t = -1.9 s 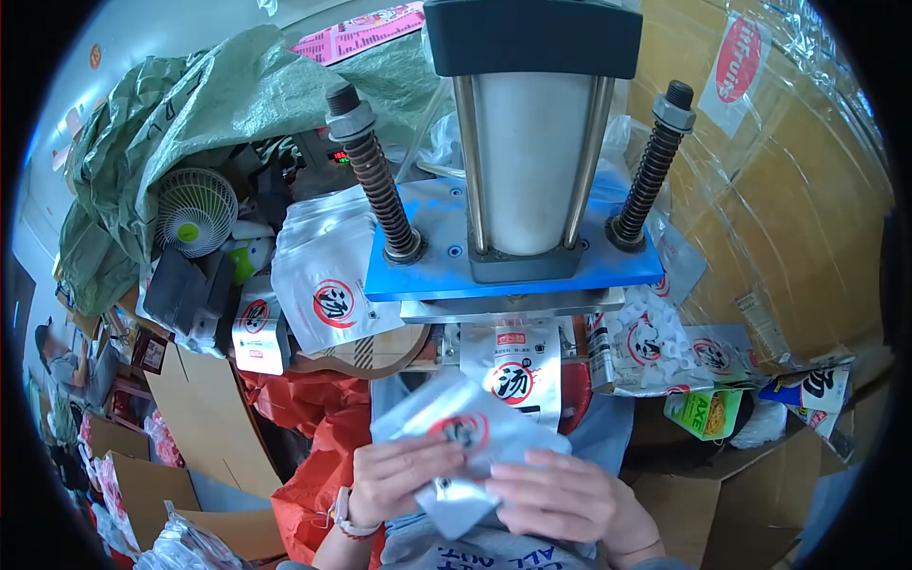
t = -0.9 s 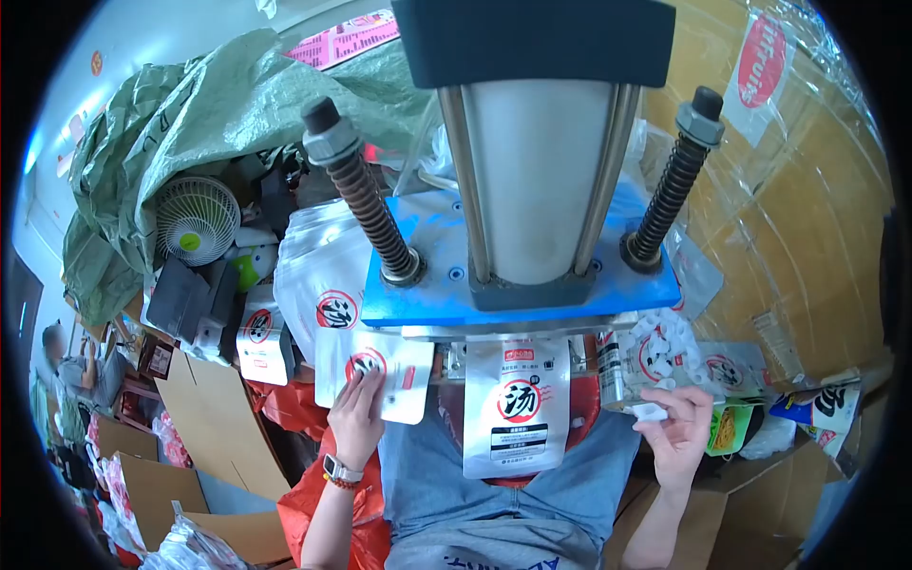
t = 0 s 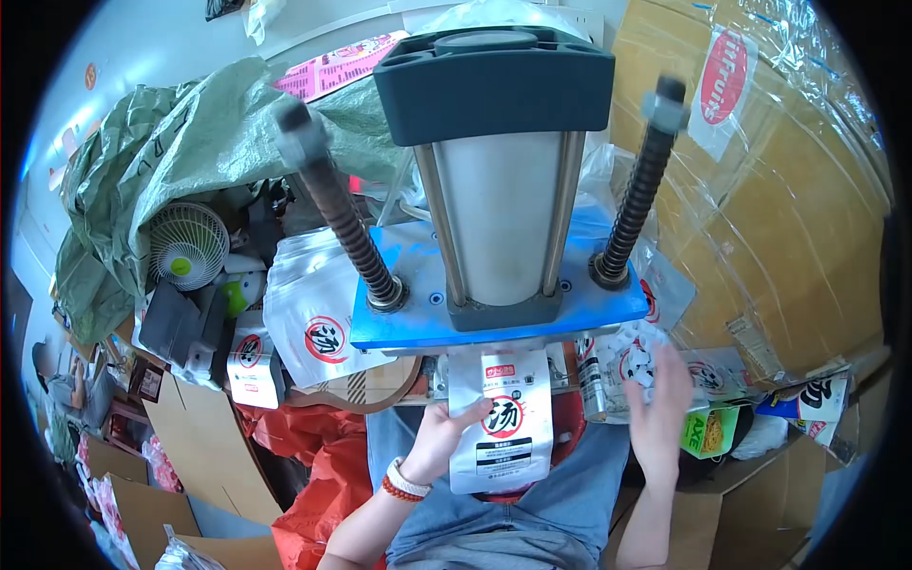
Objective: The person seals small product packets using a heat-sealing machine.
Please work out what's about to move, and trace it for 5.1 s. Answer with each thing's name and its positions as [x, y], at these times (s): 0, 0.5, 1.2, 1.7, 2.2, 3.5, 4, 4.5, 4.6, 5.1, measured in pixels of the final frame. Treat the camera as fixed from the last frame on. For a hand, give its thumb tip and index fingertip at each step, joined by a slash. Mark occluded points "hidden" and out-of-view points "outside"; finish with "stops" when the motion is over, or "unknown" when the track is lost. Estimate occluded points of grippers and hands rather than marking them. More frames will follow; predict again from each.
silver pouch with red logo: [326, 335] [358, 384] [499, 448] [500, 414] [500, 414] hidden hidden hidden hidden hidden
silver pouch with red logo: hidden [319, 331] [319, 331] [322, 335] [420, 439] [502, 419] [502, 419] [502, 419] [502, 419] hidden
silver pouch with red logo: hidden hidden hidden hidden [324, 335] [324, 335] [408, 423] [466, 453] [487, 478] [502, 418]
white plastic spout: hidden [630, 382] [500, 376] hidden hidden hidden hidden hidden hidden hidden
white plastic spout: hidden hidden hidden hidden hidden hidden [519, 465] [543, 491] [546, 522] hidden
left hand: [486, 404]/[493, 401] [375, 417]/[370, 388] [485, 443]/[485, 445] [400, 390]/[355, 345] [406, 469]/[424, 454] [416, 380]/[385, 352] [400, 451]/[411, 435] [462, 489]/[475, 472] [474, 502]/[489, 485] [486, 405]/[491, 399]
right hand: [631, 393]/[653, 363] [629, 408]/[631, 390] [580, 480]/[609, 417] [619, 421]/[618, 401] [503, 495]/[496, 472] [609, 416]/[612, 404] [512, 488]/[530, 453] [530, 512]/[539, 479] [528, 527]/[535, 486] [620, 363]/[622, 348]

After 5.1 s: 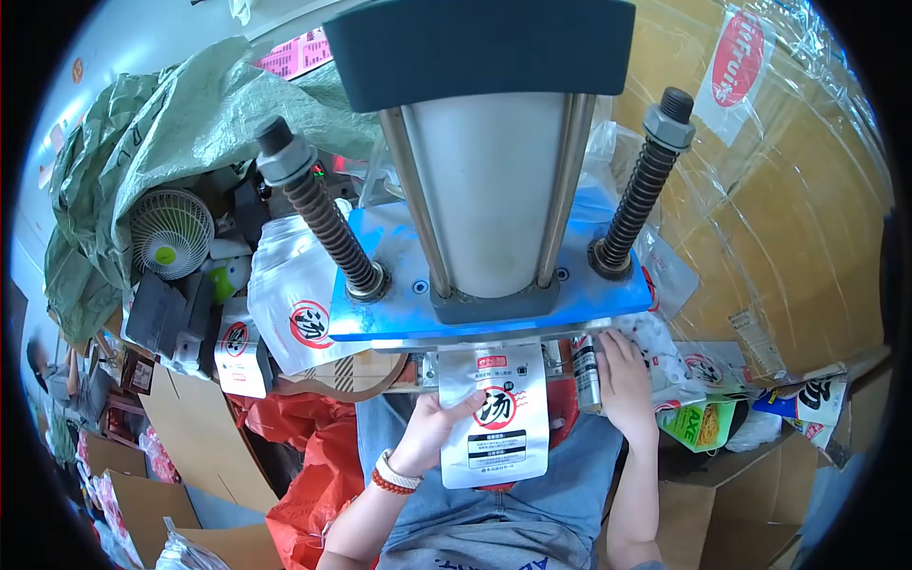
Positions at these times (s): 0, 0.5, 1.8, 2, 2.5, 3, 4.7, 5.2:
silver pouch with red logo: [309, 322] [348, 381] [492, 426] [492, 426] [492, 426] hidden hidden hidden
silver pouch with red logo: hidden [308, 317] [346, 366] [361, 402] [404, 440] [430, 449] [470, 463] hidden
white plastic spout: hidden hidden hidden [627, 381] [616, 392] [499, 490] [457, 417] hidden
left hand: [477, 396]/[482, 388] [352, 410]/[354, 392] [377, 402]/[363, 365] [359, 433]/[368, 410] [396, 469]/[408, 450] [426, 478]/[442, 465] outside [358, 306]/[324, 272]
right hand: [617, 354]/[620, 338] [598, 440]/[616, 409] [615, 379]/[614, 363] [626, 387]/[629, 369] [612, 404]/[617, 378] [500, 503]/[495, 470] [617, 365]/[627, 335] [628, 357]/[641, 338]

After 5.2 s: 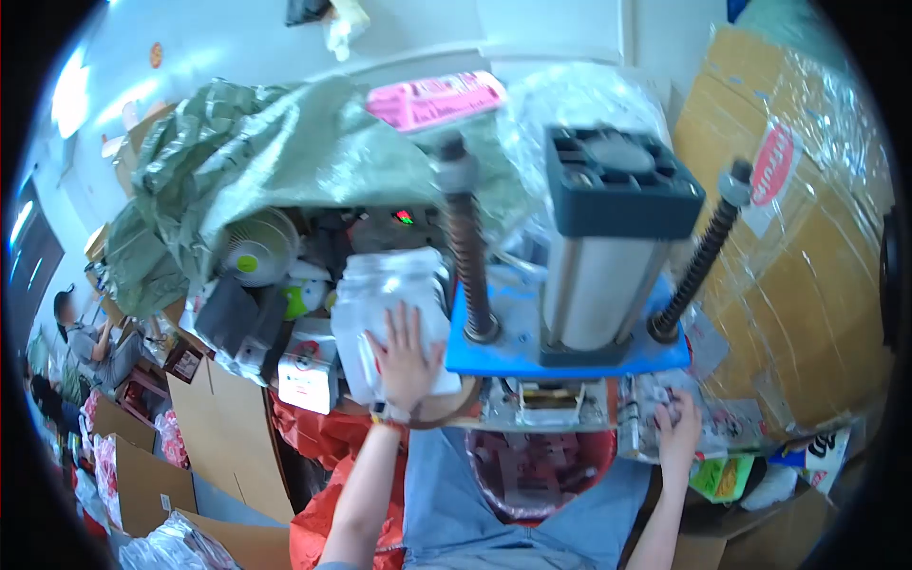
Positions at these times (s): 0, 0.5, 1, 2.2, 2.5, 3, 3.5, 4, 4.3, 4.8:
silver pouch with red logo: [398, 346] [404, 400] [395, 413] [549, 479] [555, 443] [563, 442] [563, 442] hidden hidden hidden
silver pouch with red logo: hidden [392, 353] [392, 353] [392, 353] [392, 353] [418, 406] [539, 495] [551, 446] stops
silver pouch with red logo: hidden hidden hidden hidden hidden [412, 355] [412, 355] [412, 355] [430, 409] [544, 511]
white plastic spout: hidden hidden hidden hidden hidden [653, 472] [577, 507] hidden hidden hidden
left hand: [439, 345]/[413, 311] [416, 438]/[421, 409] [419, 438]/[421, 408] [531, 501]/[529, 499] [540, 428]/[547, 428] [428, 438]/[429, 416] [527, 516]/[535, 506] [518, 421]/[506, 407] [425, 435]/[432, 409] [506, 531]/[525, 522]
right hand: [664, 411]/[677, 396] [555, 510]/[540, 501] outside [561, 500]/[585, 446] [661, 435]/[668, 428] [634, 484]/[658, 465] [563, 530]/[580, 493] [642, 446]/[648, 435] [645, 475]/[667, 443] [549, 568]/[556, 550]

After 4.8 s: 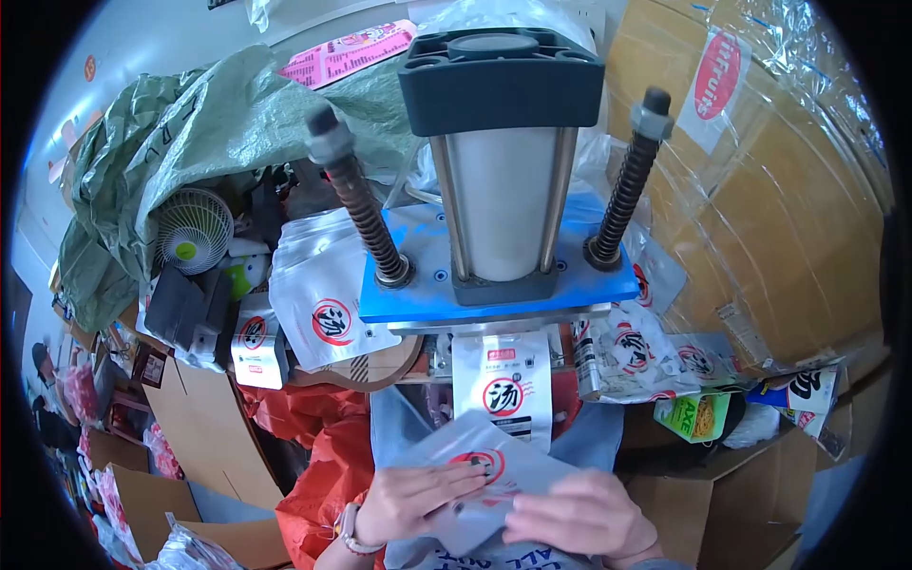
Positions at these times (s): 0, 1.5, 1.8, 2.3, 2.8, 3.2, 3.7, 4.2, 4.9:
silver pouch with red logo: [477, 473] [505, 390] hidden hidden hidden hidden hidden hidden hidden
silver pouch with red logo: [332, 319] [440, 435] [491, 451] [502, 387] [503, 390] [503, 390] hidden hidden hidden
silver pouch with red logo: hidden [334, 316] [334, 316] [334, 316] [383, 384] [469, 454] [503, 393] [500, 395] hidden
silver pouch with red logo: hidden hidden hidden hidden [333, 316] [333, 316] [333, 316] [367, 372] [504, 421]
white plastic spout: hidden [536, 466] [543, 494] [526, 430] [511, 374] [500, 337] hidden hidden hidden
white plastic spout: hidden hidden hidden hidden [608, 422] [527, 516] hidden hidden hidden
white plastic spout: hidden hidden hidden hidden hidden hidden hidden [629, 366] [505, 349]
left hand: [460, 494]/[478, 482] [443, 462]/[450, 457] [477, 487]/[489, 472] [484, 376]/[488, 377] [378, 411]/[384, 394] [461, 487]/[477, 474] [490, 377]/[498, 375] [374, 398]/[376, 374] [492, 412]/[497, 415]
right hand: [509, 533]/[507, 515] [537, 485]/[541, 457] [527, 518]/[530, 471] [617, 392]/[623, 381] [602, 436]/[611, 417] [535, 523]/[521, 531] [619, 345]/[624, 319] [622, 379]/[640, 361] [573, 415]/[603, 365]

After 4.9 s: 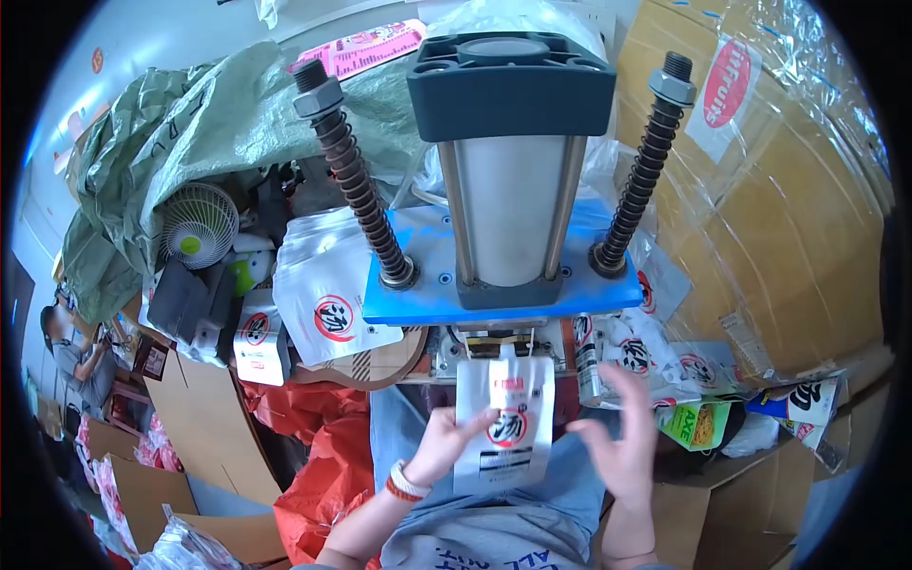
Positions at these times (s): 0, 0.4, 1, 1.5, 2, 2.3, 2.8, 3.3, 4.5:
silver pouch with red logo: [504, 425] [503, 396] [503, 396] hidden hidden hidden hidden hidden hidden
silver pouch with red logo: [335, 313] [335, 313] [412, 434] [498, 411] [503, 399] [503, 399] hidden hidden hidden
silver pouch with red logo: hidden hidden [336, 314] [336, 314] [335, 318] [383, 387] [504, 441] [502, 399] hidden
silver pouch with red logo: hidden hidden hidden hidden hidden [337, 315] [337, 315] [337, 315] [499, 402]
white plastic spout: hidden hidden [501, 470] [500, 337] hidden hidden hidden hidden hidden
white plastic spout: hidden hidden hidden hidden [612, 355] [613, 456] [517, 387] hidden hidden
left hand: [492, 415]/[498, 417] [464, 371]/[454, 355] [404, 466]/[427, 460] [483, 392]/[490, 396] [398, 377]/[364, 330] [365, 422]/[376, 400] [488, 443]/[492, 439] [449, 361]/[422, 335] [488, 382]/[495, 381]
right hand: [573, 421]/[604, 371] [600, 395]/[604, 381] [506, 490]/[512, 462] [625, 420]/[645, 380] [610, 363]/[617, 343] [603, 470]/[613, 440] [547, 454]/[569, 396] [605, 402]/[608, 390] [619, 375]/[623, 360]

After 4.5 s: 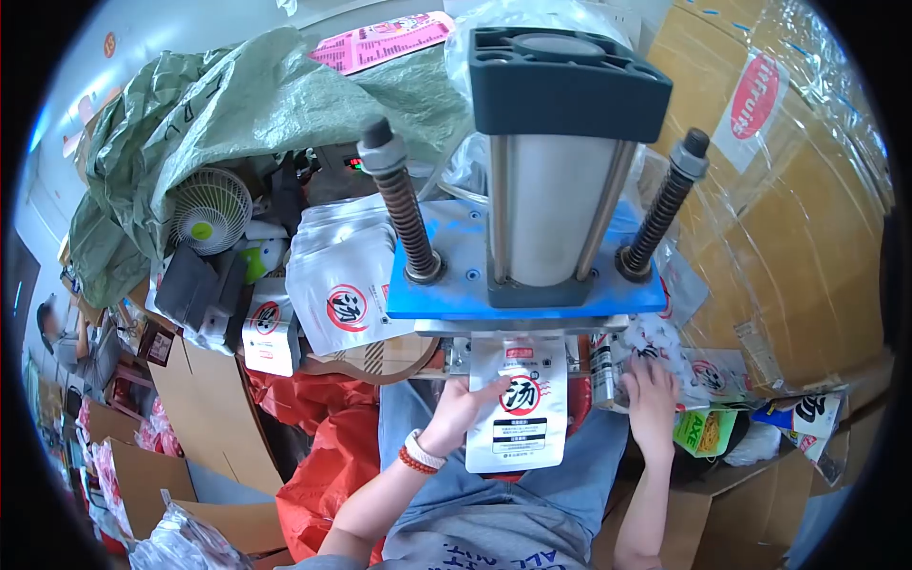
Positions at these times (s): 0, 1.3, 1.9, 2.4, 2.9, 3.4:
silver pouch with red logo: [348, 305] [500, 529] [518, 510] [530, 514] [490, 525] [501, 546]
bunch of spouted silver pouches: hidden [522, 414] [504, 412] [496, 407] [521, 438] [528, 449]
white plastic spout: hidden [493, 565] [486, 536] [487, 527] [429, 539] hidden
left hand: [504, 381]/[511, 380] [466, 542]/[490, 527] [481, 532]/[495, 509] [487, 520]/[502, 511] [454, 534]/[458, 527] [455, 567]/[470, 550]
right hand: [633, 378]/[638, 363] [566, 488]/[577, 461] [529, 391]/[539, 400] [514, 391]/[528, 389] [535, 462]/[539, 443] [542, 494]/[548, 479]

